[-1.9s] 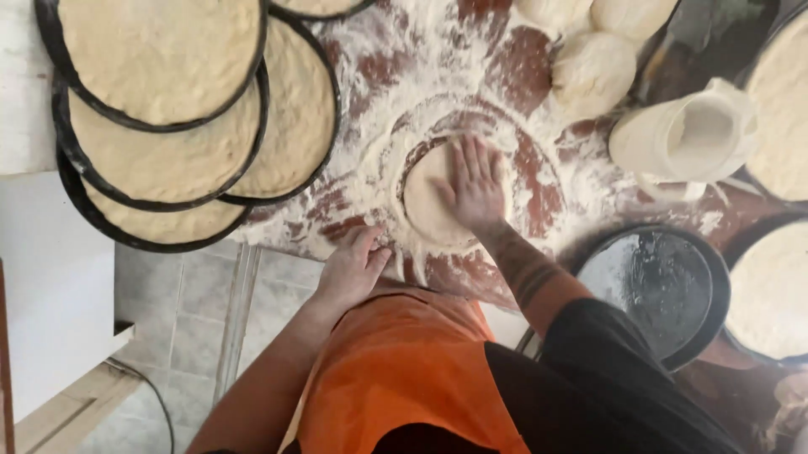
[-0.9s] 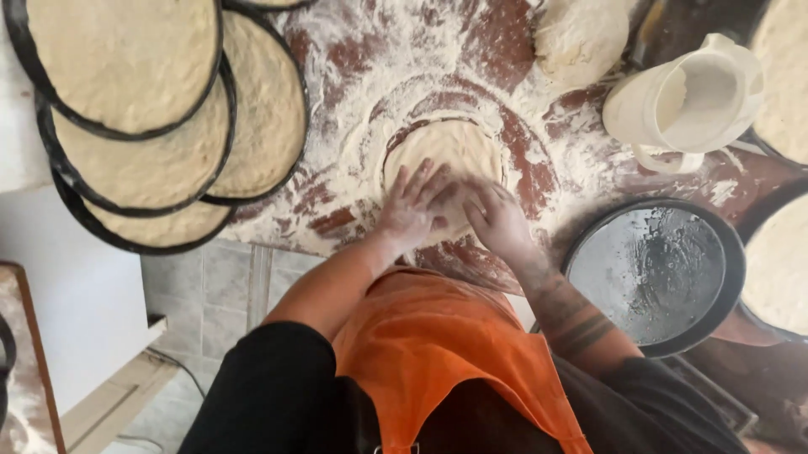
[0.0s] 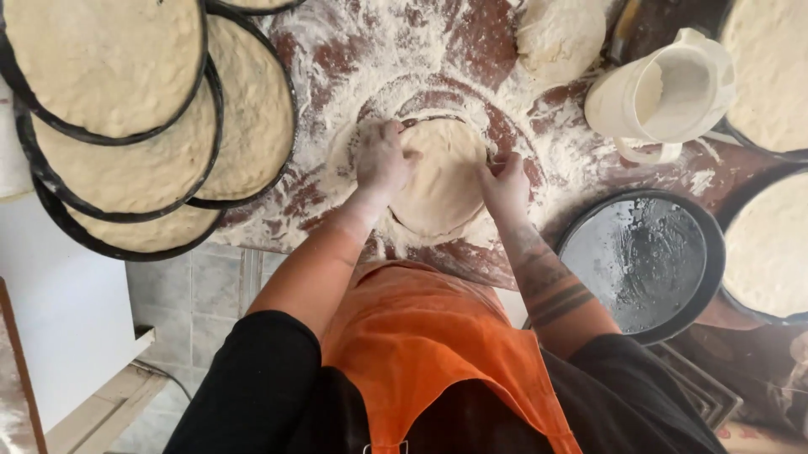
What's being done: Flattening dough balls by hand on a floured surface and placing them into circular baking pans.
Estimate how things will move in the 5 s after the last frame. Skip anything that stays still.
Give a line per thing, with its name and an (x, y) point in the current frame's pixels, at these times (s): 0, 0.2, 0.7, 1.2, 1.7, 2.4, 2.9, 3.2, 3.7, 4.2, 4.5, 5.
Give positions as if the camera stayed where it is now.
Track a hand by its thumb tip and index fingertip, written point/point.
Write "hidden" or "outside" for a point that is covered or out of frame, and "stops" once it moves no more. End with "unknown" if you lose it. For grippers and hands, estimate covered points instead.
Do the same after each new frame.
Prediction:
pale pizza dough: (438, 177) (435, 181) (410, 147) (376, 156) (383, 164) (384, 163) (386, 169) (386, 173) (384, 175) (384, 173) (387, 164) (388, 174)
left hand: (421, 153)/(401, 126) (420, 181)/(416, 170) (371, 177)/(367, 145) (407, 162)/(408, 129) (396, 163)/(384, 123) (434, 211)/(440, 171) (447, 188)/(458, 153) (403, 169)/(411, 127) (387, 165)/(381, 126) (369, 207)/(369, 167) (370, 230)/(382, 198) (382, 264)/(385, 240)
right hand: (476, 168)/(494, 163) (438, 192)/(458, 190) (467, 171)/(458, 148) (378, 161)/(384, 118) (380, 167)/(390, 120) (506, 225)/(484, 220) (465, 198)/(452, 192) (392, 161)/(401, 118) (380, 163)/(393, 114) (399, 182)/(401, 140) (400, 232)/(392, 191) (408, 270)/(401, 232)

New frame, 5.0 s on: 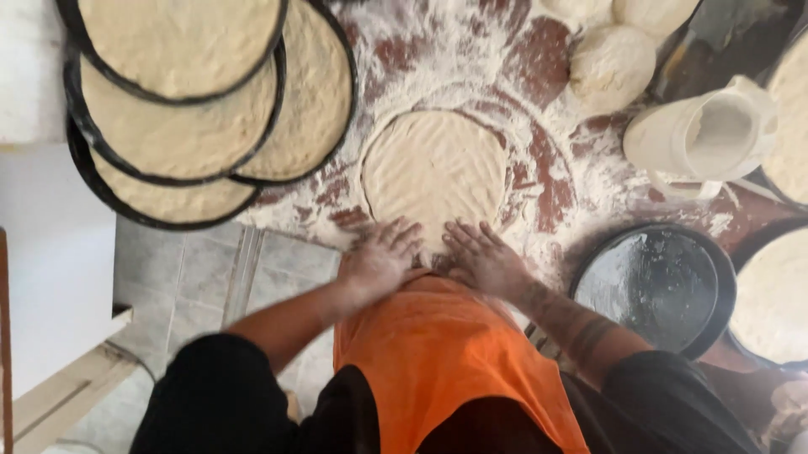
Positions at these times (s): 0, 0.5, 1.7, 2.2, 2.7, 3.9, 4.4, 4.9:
pale pizza dough: (434, 179) (436, 174) (436, 183) (432, 177) (447, 182) (565, 220) (575, 227) (523, 202)
left hand: (415, 267)/(420, 244) (435, 177)/(423, 137) (446, 194)/(443, 156) (441, 241)/(446, 201) (406, 175)/(378, 152) (429, 205)/(436, 215) (446, 172)/(467, 179) (552, 280)/(554, 251)
right hand: (444, 276)/(442, 237) (427, 179)/(440, 139) (437, 188)/(444, 149) (436, 226)/(445, 183) (495, 215)/(496, 205) (521, 190)/(502, 194) (499, 196)/(487, 180) (544, 237)/(562, 211)

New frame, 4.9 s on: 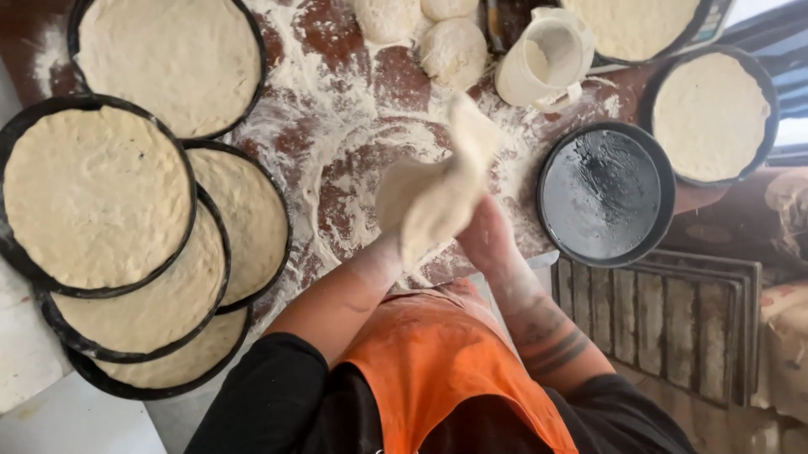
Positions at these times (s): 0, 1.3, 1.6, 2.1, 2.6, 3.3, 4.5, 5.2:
pale pizza dough: (439, 187) (759, 238) (772, 270) (763, 235) (702, 172) (618, 181) stops
left hand: (495, 227)/(484, 206) (700, 196)/(737, 196) (704, 228)/(739, 232) (693, 207)/(712, 216) (640, 164)/(642, 177) (586, 253)/(589, 237) (611, 184)/(616, 152) (636, 246)/(642, 220)
right hand: (472, 200)/(472, 175) (765, 298)/(765, 274) (794, 316)/(788, 272) outside/(801, 255) (765, 206)/(748, 194) (632, 256)/(631, 239) (627, 177)/(646, 155) (632, 235)/(649, 217)

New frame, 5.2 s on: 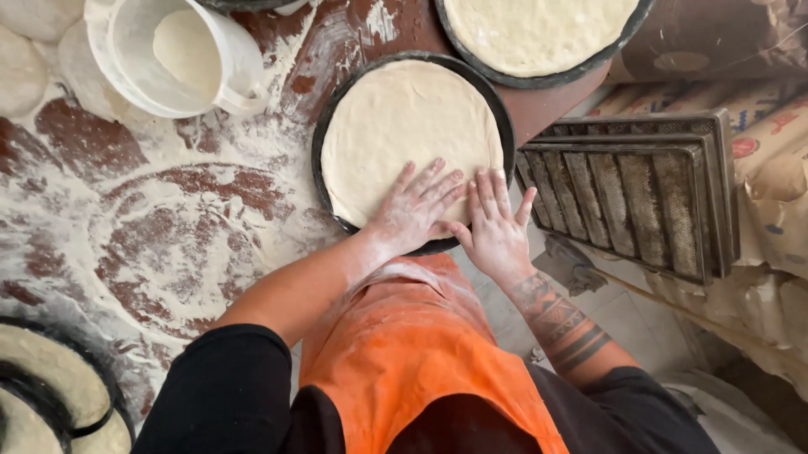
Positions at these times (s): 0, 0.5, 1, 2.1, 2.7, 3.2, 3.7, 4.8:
pale pizza dough: (412, 146) (406, 148) (410, 151) (415, 154) (417, 155) (412, 148) (428, 152) outside
round black baking pan: (414, 151) (414, 151) (414, 151) (414, 151) (414, 151) (415, 158) (428, 161) outside
left hand: (458, 232)/(464, 189) (472, 238)/(473, 205) (401, 138)/(395, 108) (356, 252)/(360, 222) (393, 271)/(385, 239) (344, 217)/(328, 221) (330, 208)/(330, 212) (348, 267)/(339, 264)
right hand: (442, 226)/(471, 183) (443, 171)/(472, 130) (407, 141)/(417, 89) (430, 281)/(420, 255) (410, 284)/(410, 241) (502, 180)/(520, 191) (532, 190)/(526, 184) (567, 165)/(533, 182)

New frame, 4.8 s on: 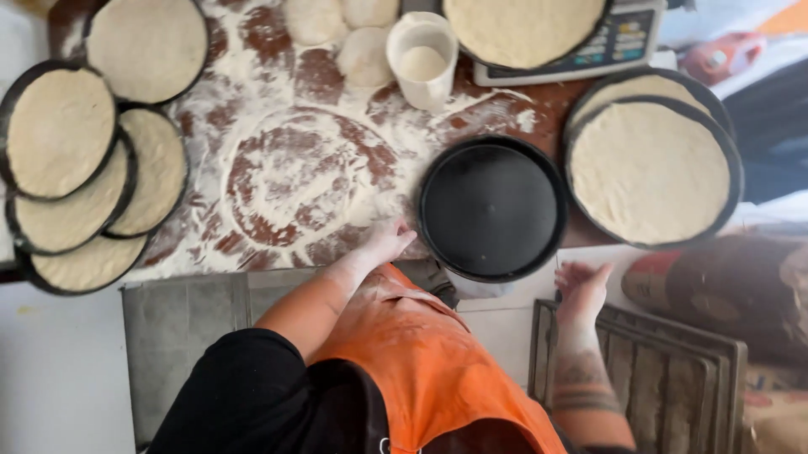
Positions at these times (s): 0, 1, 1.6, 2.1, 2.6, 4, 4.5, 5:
pale pizza dough: (366, 58) (366, 58) (366, 58) (376, 62) (337, 61) (266, 174) (275, 173) (290, 180)
round black baking pan: (492, 208) (483, 203) (477, 203) (366, 166) stops
left hand: (414, 235)/(405, 235) (229, 253)/(236, 255) (215, 253)/(220, 251) (213, 273)/(220, 275) (214, 283)/(225, 284) (202, 279)/(210, 281) (242, 188)/(245, 181) (279, 190)/(280, 183)
right hand: (610, 265)/(577, 267) (524, 278)/(521, 287) (509, 274)/(514, 283) (376, 43)/(392, 31) (316, 45)/(345, 42) (241, 170)/(240, 141) (251, 171)/(262, 143) (285, 199)/(297, 186)

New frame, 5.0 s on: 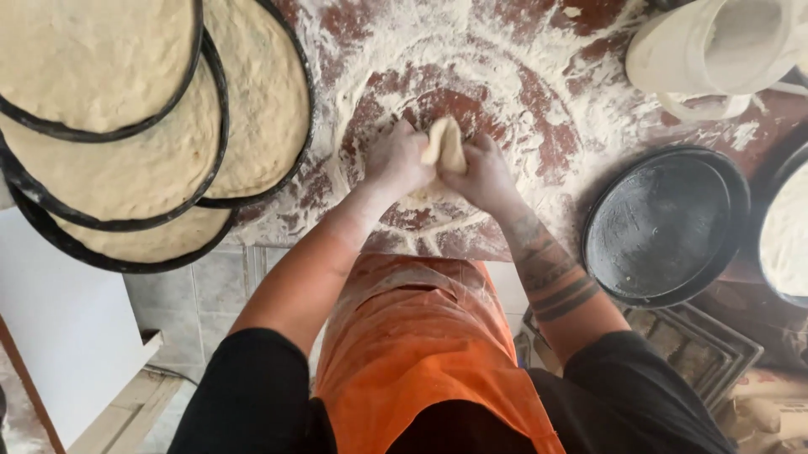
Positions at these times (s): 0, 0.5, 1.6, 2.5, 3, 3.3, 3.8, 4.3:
pale pizza dough: (442, 151) (424, 112) (374, 108) (401, 106) (406, 98) (402, 109) (491, 125) (499, 137)
left hand: (437, 171)/(431, 156) (395, 140)/(389, 102) (369, 193)/(372, 179) (469, 139)/(468, 90) (422, 81)/(405, 33) (400, 85)/(356, 43) (456, 135)/(447, 118) (507, 140)/(516, 102)
right hand: (437, 181)/(450, 162) (463, 146)/(457, 117) (365, 93)/(373, 48) (505, 181)/(517, 154) (470, 118)/(468, 114) (432, 97)/(458, 94) (516, 147)/(520, 117) (489, 137)/(506, 95)

